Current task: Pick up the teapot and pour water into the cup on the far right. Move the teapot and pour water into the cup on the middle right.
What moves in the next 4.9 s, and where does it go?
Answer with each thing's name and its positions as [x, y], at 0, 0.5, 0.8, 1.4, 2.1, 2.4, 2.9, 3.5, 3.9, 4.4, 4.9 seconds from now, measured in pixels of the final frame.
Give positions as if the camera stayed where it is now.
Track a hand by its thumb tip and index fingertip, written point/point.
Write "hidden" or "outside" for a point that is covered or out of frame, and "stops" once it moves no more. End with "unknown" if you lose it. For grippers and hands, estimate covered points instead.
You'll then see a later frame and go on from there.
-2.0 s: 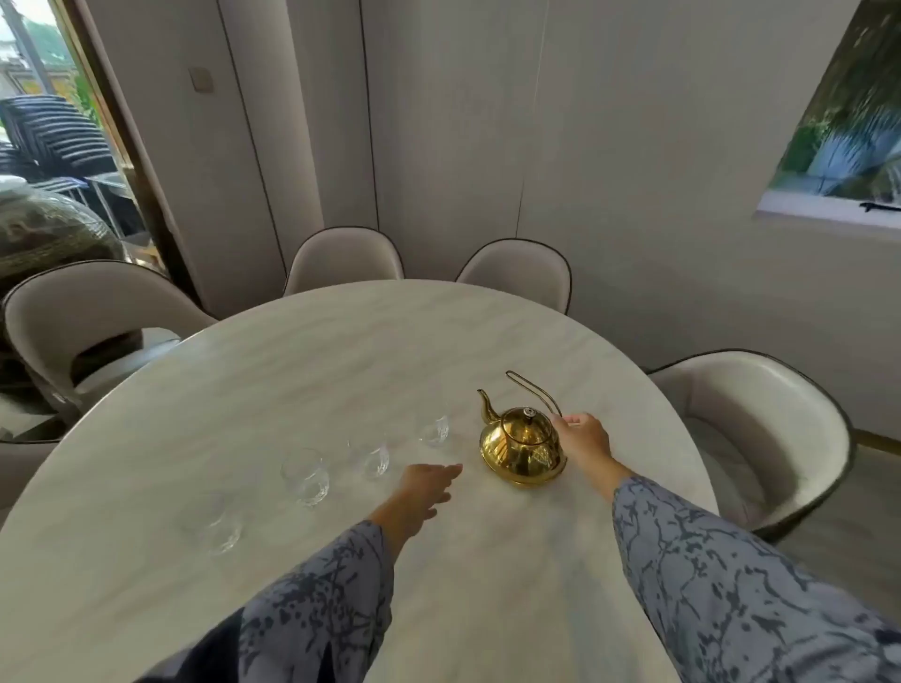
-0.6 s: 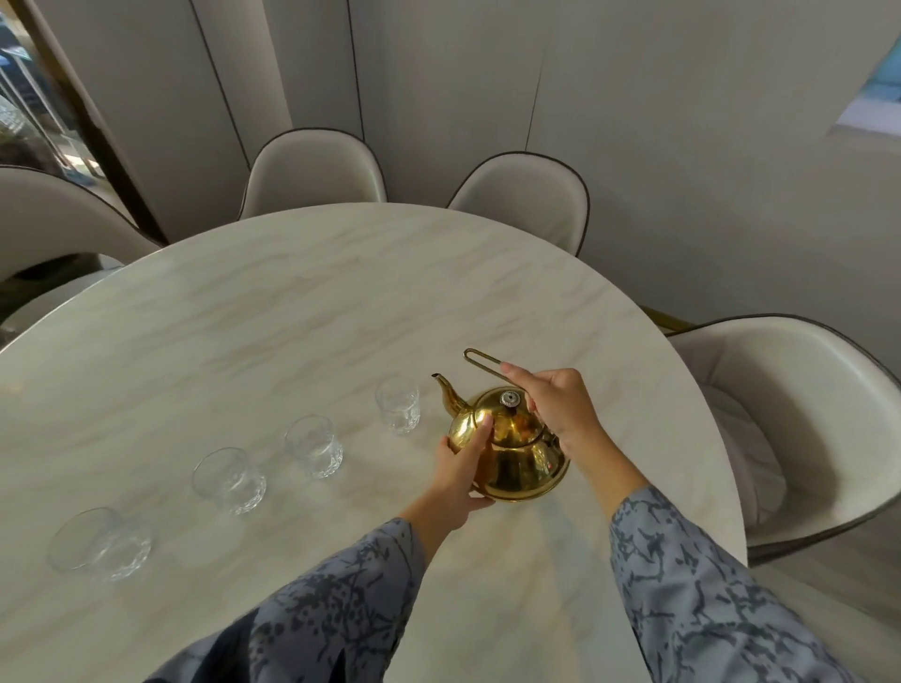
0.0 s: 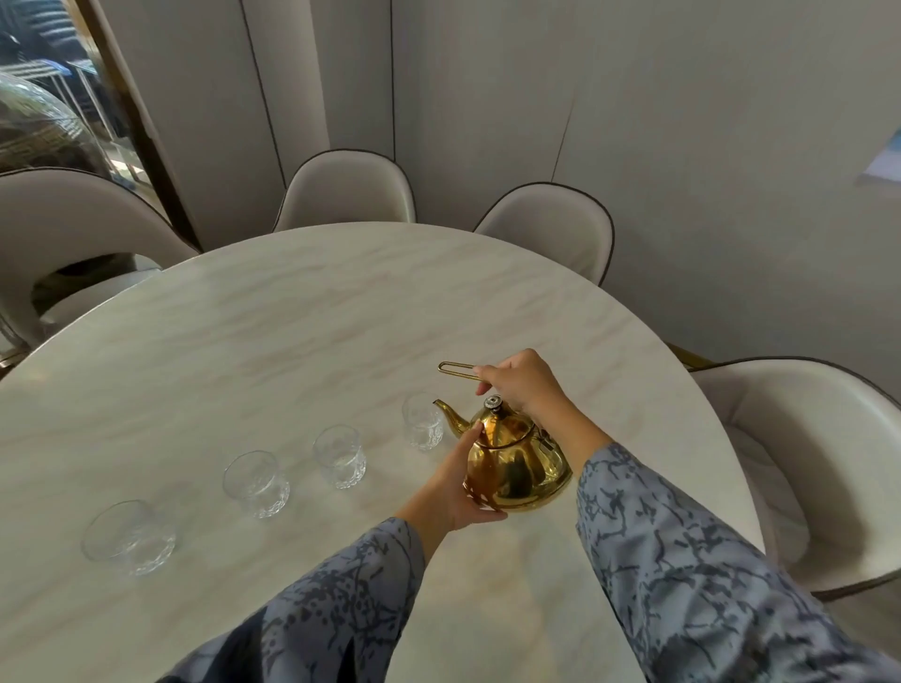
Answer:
gold metal teapot: [512, 455] [505, 451] [510, 445] [517, 440] [522, 433] [523, 435] [511, 447] [492, 465] [448, 488] [402, 508] [397, 493]
left hand: [494, 425]/[486, 459] [485, 420]/[484, 459] [489, 414]/[489, 452] [498, 407]/[503, 445] [504, 398]/[514, 438] [503, 400]/[512, 442] [489, 413]/[485, 449] [468, 428]/[455, 451] [422, 451]/[413, 475] [380, 467]/[390, 504] [373, 455]/[390, 496]
right hand: [479, 364]/[477, 389] [461, 373]/[467, 380] [461, 370]/[471, 372] [468, 361]/[481, 352] [473, 347]/[485, 340] [475, 350]/[485, 342] [467, 364]/[483, 362] [468, 373]/[487, 404] [410, 388]/[425, 417] [353, 402]/[368, 413] [340, 389]/[358, 395]

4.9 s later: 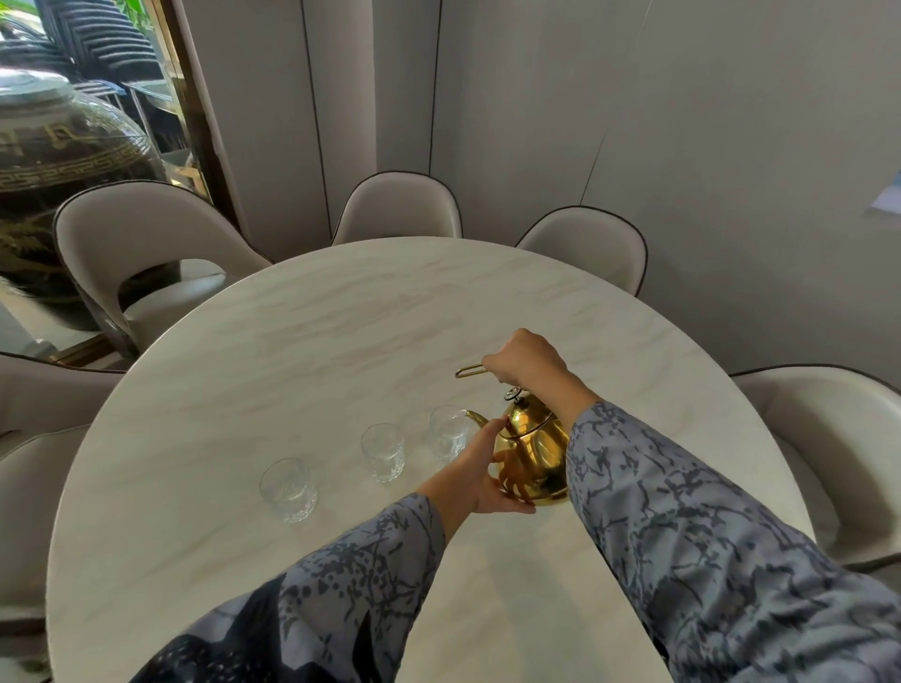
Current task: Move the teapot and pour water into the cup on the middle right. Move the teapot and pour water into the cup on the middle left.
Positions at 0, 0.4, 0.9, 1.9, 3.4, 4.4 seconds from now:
gold metal teapot: [535, 448] [543, 444] [552, 437] [543, 452] [468, 464] [480, 449]
left hand: [519, 416]/[515, 457] [526, 411]/[522, 452] [535, 403]/[525, 443] [525, 416]/[512, 451] [449, 432]/[451, 471] [456, 415]/[455, 451]
right hand: [490, 363]/[503, 369] [498, 357]/[507, 363] [506, 350]/[512, 356] [506, 360]/[515, 376] [415, 387]/[421, 402] [421, 369]/[425, 380]

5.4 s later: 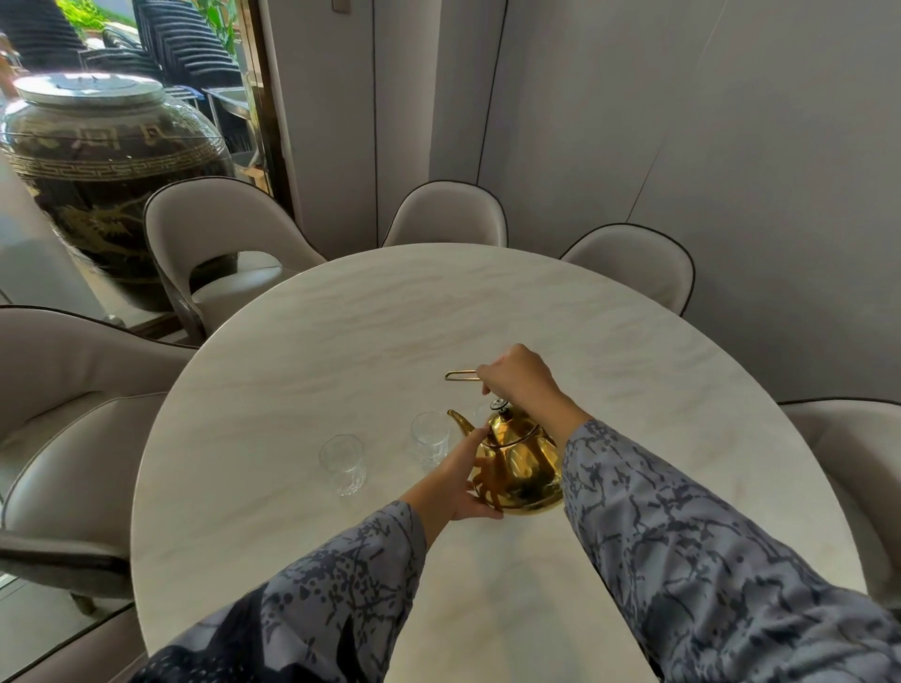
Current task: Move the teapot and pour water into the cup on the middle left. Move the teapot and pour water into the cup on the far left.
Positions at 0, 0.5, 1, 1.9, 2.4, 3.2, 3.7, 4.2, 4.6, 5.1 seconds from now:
gold metal teapot: [517, 459] [499, 467] [448, 474] [427, 457] [430, 445] [432, 457] [427, 476] [440, 503] [523, 513] [650, 511]
left hand: [500, 427]/[494, 458] [476, 433]/[457, 459] [424, 444]/[417, 474] [403, 426]/[409, 465] [404, 416]/[418, 456] [406, 426]/[418, 464] [401, 445]/[402, 478] [410, 468]/[396, 494] [494, 472]/[458, 486] [641, 489]/[584, 481]
right hand: [484, 375]/[486, 393] [473, 378]/[471, 402] [404, 387]/[407, 411] [363, 384]/[367, 392] [368, 369]/[369, 379] [370, 378]/[374, 388] [371, 396]/[380, 409] [414, 415]/[416, 445] [522, 429]/[534, 462] [668, 444]/[677, 479]

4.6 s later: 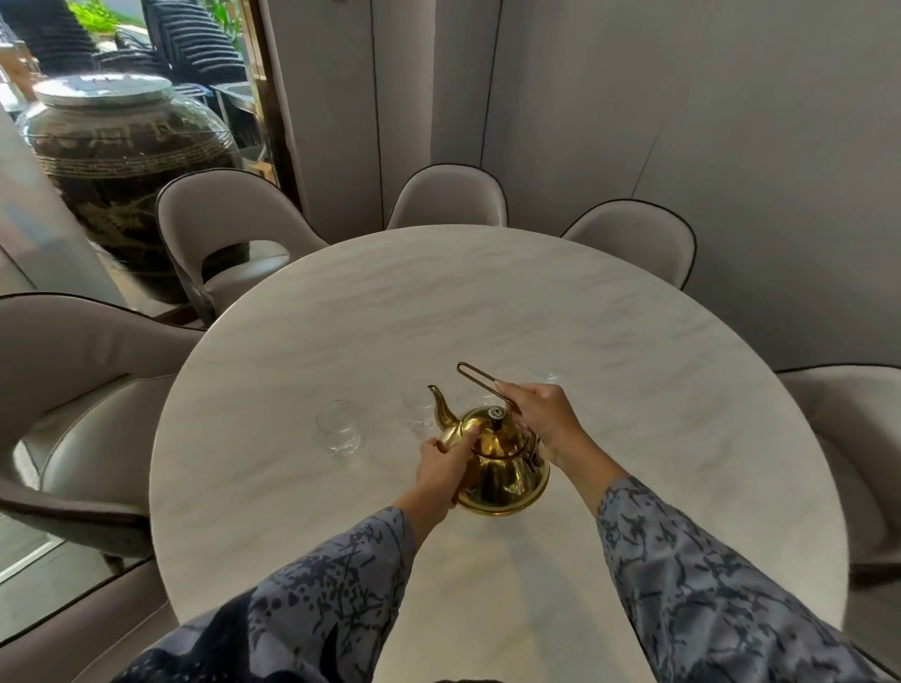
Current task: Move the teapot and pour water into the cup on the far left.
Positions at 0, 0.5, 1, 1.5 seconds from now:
gold metal teapot: [498, 460] [622, 460] [648, 436] [643, 426]
left hand: [473, 425]/[443, 442] [615, 441]/[565, 438] [641, 427]/[598, 421] [638, 424]/[596, 415]
right hand: [496, 382]/[505, 410] [638, 396]/[645, 427] [670, 381]/[667, 404] [661, 377]/[659, 399]

